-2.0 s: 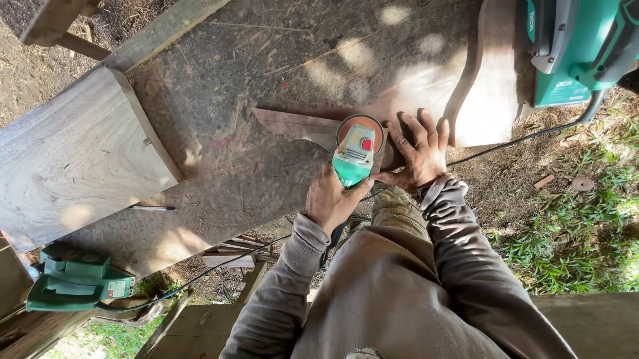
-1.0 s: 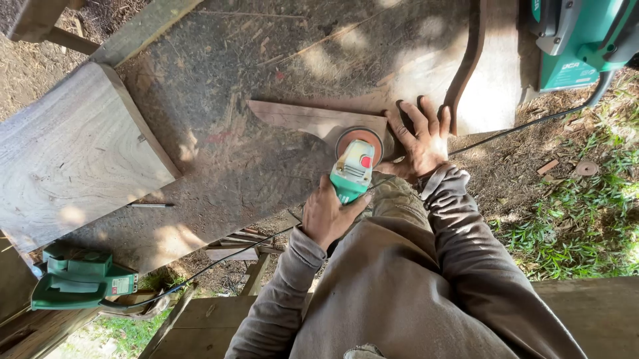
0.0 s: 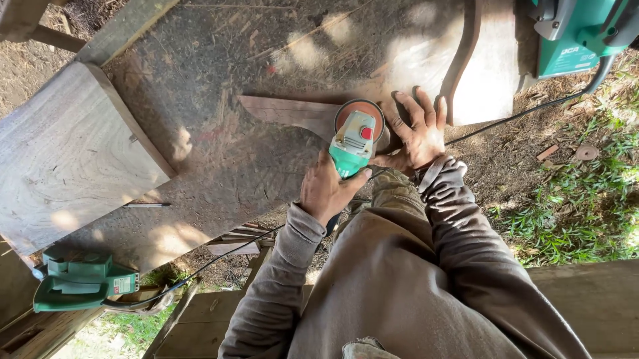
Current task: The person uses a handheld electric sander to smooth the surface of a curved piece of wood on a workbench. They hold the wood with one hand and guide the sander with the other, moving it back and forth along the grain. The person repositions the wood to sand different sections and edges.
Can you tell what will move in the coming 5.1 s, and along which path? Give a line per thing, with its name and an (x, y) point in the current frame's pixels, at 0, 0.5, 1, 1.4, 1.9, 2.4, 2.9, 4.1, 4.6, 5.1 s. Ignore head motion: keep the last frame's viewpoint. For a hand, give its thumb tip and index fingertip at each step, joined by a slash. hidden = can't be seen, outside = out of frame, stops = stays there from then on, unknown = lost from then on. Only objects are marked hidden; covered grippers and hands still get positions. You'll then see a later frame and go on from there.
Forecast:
green handheld electric sander: (352, 146) (344, 160) (316, 138) (282, 132) (285, 133) (342, 139) (357, 147) (300, 136) (266, 128) (303, 132)
curved tapered wood piece: (316, 118) (318, 114) (350, 123) (336, 124) (336, 124) (319, 117) (325, 121) (344, 127) (340, 125) (346, 125)
left hand: (368, 172)/(338, 156) (362, 184)/(332, 169) (338, 159)/(311, 151) (305, 149)/(288, 137) (307, 149)/(291, 140) (362, 162)/(334, 150) (376, 173)/(345, 158) (322, 155)/(303, 148) (289, 142)/(273, 134) (323, 152)/(300, 142)

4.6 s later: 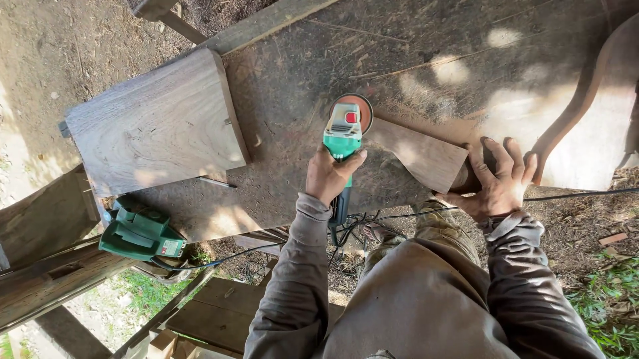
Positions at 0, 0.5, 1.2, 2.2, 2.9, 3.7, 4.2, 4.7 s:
green handheld electric sander: (343, 136) (377, 149) (363, 153) (428, 172) (386, 153) (329, 137) (338, 144) (366, 159)
curved tapered wood piece: (411, 150) (417, 151) (409, 150) (399, 143) (418, 155) (405, 150) stops
left hand: (363, 154)/(346, 143) (394, 172)/(370, 156) (379, 174)/(361, 158) (441, 201)/(407, 178) (402, 179)/(373, 167) (349, 154)/(335, 143) (357, 165)/(341, 152) (382, 182)/(359, 169)

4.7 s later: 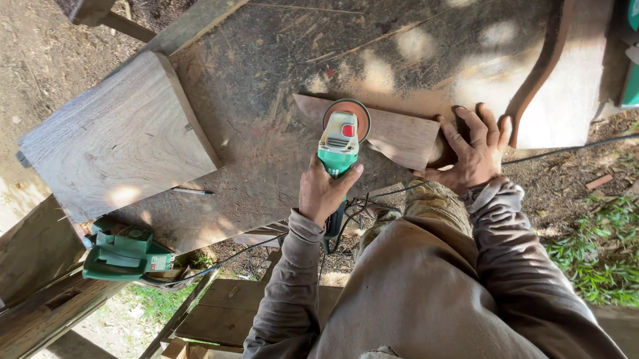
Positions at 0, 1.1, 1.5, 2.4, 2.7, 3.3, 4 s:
green handheld electric sander: (339, 146) (397, 179) (397, 188) (285, 257) (291, 255) (342, 187) (387, 151)
curved tapered wood piece: (384, 131) (371, 122) (376, 128) (311, 89) stops
curved tapered wood piece: (572, 82) (572, 82) (572, 82) (571, 78) (500, 67) (424, 101) (428, 74)
left hand: (358, 168)/(334, 157) (411, 207)/(381, 185) (408, 217)/(378, 196) (306, 267)/(299, 261) (313, 267)/(300, 258) (362, 215)/(338, 193) (404, 187)/(385, 159)
right hand: (420, 180)/(441, 123) (420, 178)/(440, 120) (425, 179)/(442, 125) (444, 119)/(465, 95) (479, 135)/(535, 95) (444, 151)/(491, 99) (478, 101)/(481, 91)

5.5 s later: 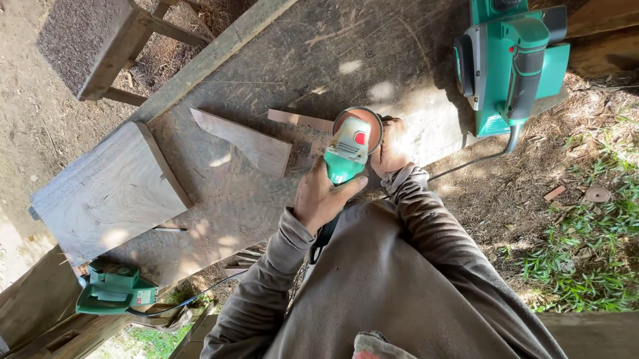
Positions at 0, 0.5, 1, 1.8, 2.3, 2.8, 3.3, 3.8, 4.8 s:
green handheld electric sander: (347, 153) (341, 151) (322, 148) (308, 147) (294, 146) (278, 145) (351, 164) (347, 159) (312, 149)
curved tapered wood piece: (324, 125) (319, 125) (307, 125) (346, 136) (332, 135) (330, 136) (324, 131) (322, 128) (342, 132)
left hand: (362, 180)/(342, 159) (358, 178)/(332, 160) (341, 172)/(331, 156) (327, 166)/(319, 156) (315, 162)/(301, 153) (301, 160)/(289, 150) (366, 193)/(345, 171) (363, 186)/(340, 164) (331, 168)/(315, 157)
right hand: (365, 139)/(374, 120) (366, 140)/(381, 119) (364, 141)/(380, 124) (366, 144)/(374, 131) (366, 146)/(372, 130) (367, 147)/(373, 134) (360, 149)/(361, 130) (373, 140)/(375, 125) (371, 143)/(374, 130)

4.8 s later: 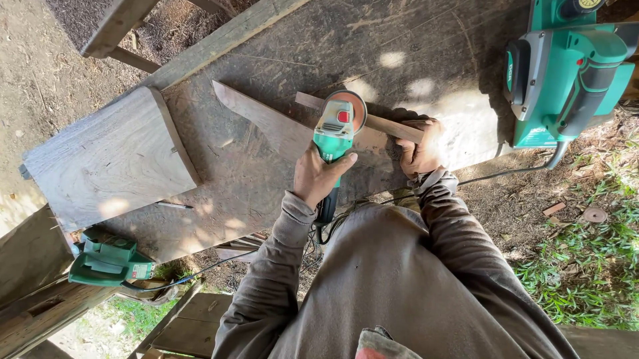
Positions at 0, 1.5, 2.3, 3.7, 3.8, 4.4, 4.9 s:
green handheld electric sander: (334, 134) (278, 124) (267, 201) (265, 186) (271, 185) (260, 179) (276, 182)
curved tapered wood piece: (371, 121) (364, 122) (352, 160) (357, 158) (361, 158) (363, 158) (386, 116)
left hand: (353, 157)/(336, 143) (299, 142)/(287, 133) (288, 212)/(277, 203) (281, 195)/(280, 191) (285, 196)/(285, 191) (276, 188)/(275, 183) (295, 195)/(289, 187)
right hand: (400, 137)/(403, 123) (406, 144)/(416, 129) (391, 165)/(400, 150) (395, 165)/(408, 151) (395, 164)/(408, 150) (399, 164)/(413, 151) (409, 153)/(465, 111)

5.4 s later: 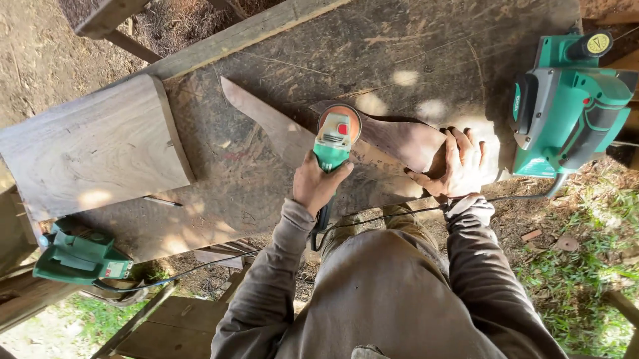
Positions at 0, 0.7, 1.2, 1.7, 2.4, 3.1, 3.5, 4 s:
green handheld electric sander: (332, 144) (359, 143) (402, 149) (409, 153) (392, 168) (351, 145) (324, 137) (322, 134)
curved tapered wood piece: (389, 137) (395, 138) (373, 131) (371, 132) (372, 132) (387, 145) (380, 143) (380, 142)
left hand: (349, 165)/(329, 155) (374, 168)/(354, 157) (416, 177)/(402, 158) (420, 179)/(399, 159) (403, 195)/(380, 174) (368, 168)/(350, 158) (343, 152)/(329, 142) (343, 151)/(330, 146)

